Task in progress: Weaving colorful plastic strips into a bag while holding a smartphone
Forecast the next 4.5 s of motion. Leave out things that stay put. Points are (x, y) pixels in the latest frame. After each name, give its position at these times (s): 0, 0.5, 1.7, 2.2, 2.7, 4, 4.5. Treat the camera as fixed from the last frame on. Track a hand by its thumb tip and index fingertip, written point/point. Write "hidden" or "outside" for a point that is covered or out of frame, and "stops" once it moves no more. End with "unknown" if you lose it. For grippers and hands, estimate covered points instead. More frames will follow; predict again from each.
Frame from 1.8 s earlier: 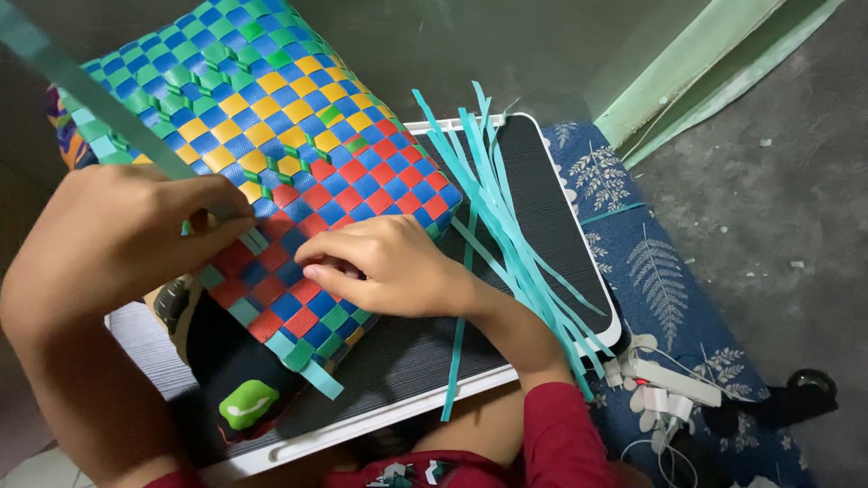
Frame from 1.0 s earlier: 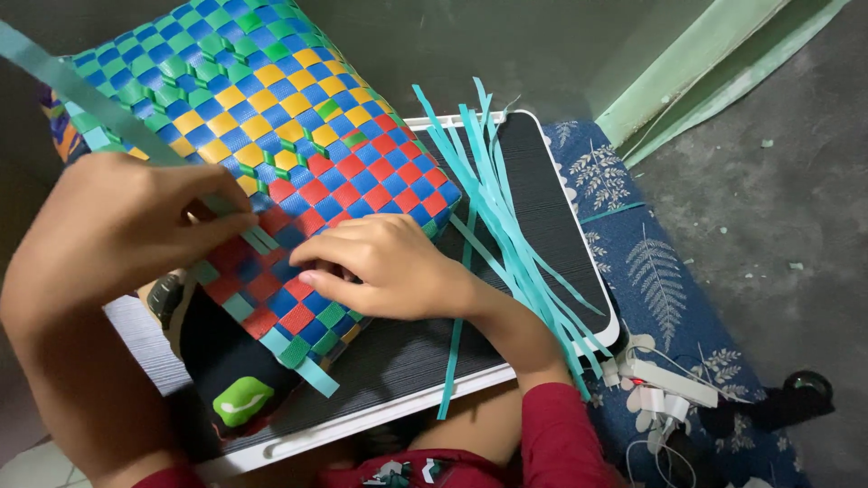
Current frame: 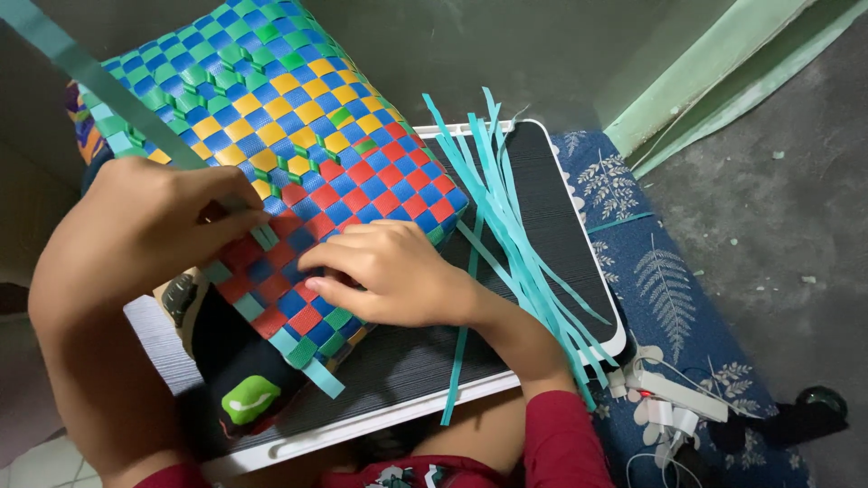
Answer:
long turquoise plastic strip: (125, 108) (121, 97) (171, 136) (181, 134) (175, 153) (58, 222) (63, 235)
multicolored woven plastic bag: (271, 171) (275, 164) (294, 167) (295, 162) (293, 170) (283, 153) (285, 163)
left hand: (251, 215)/(240, 218) (244, 237)/(241, 234) (251, 242)/(254, 211) (256, 244)/(260, 206) (245, 250)/(240, 214) (271, 209)/(267, 197) (281, 227)/(300, 225)

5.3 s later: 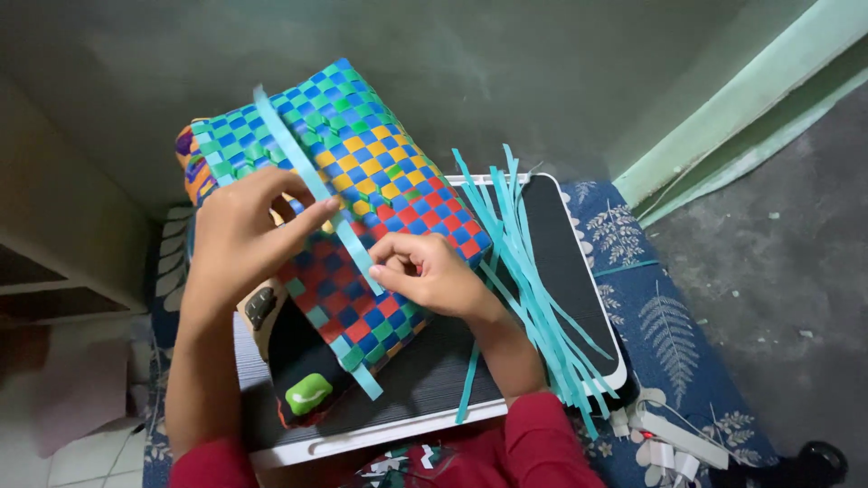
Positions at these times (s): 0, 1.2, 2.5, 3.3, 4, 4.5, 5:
long turquoise plastic strip: (315, 183) (271, 156) (267, 157) (263, 164) (233, 167) (199, 178) (248, 173)
left hand: (332, 203)/(307, 205) (299, 211)/(268, 167) (305, 233)/(263, 181) (298, 227)/(251, 187) (284, 269)/(292, 241) (274, 252)/(283, 233) (282, 220)/(231, 201)
right hand: (375, 269)/(370, 270) (321, 279)/(321, 274) (318, 283)/(325, 286) (325, 274)/(330, 270) (366, 274)/(314, 279) (339, 261)/(323, 274) (347, 254)/(341, 282)

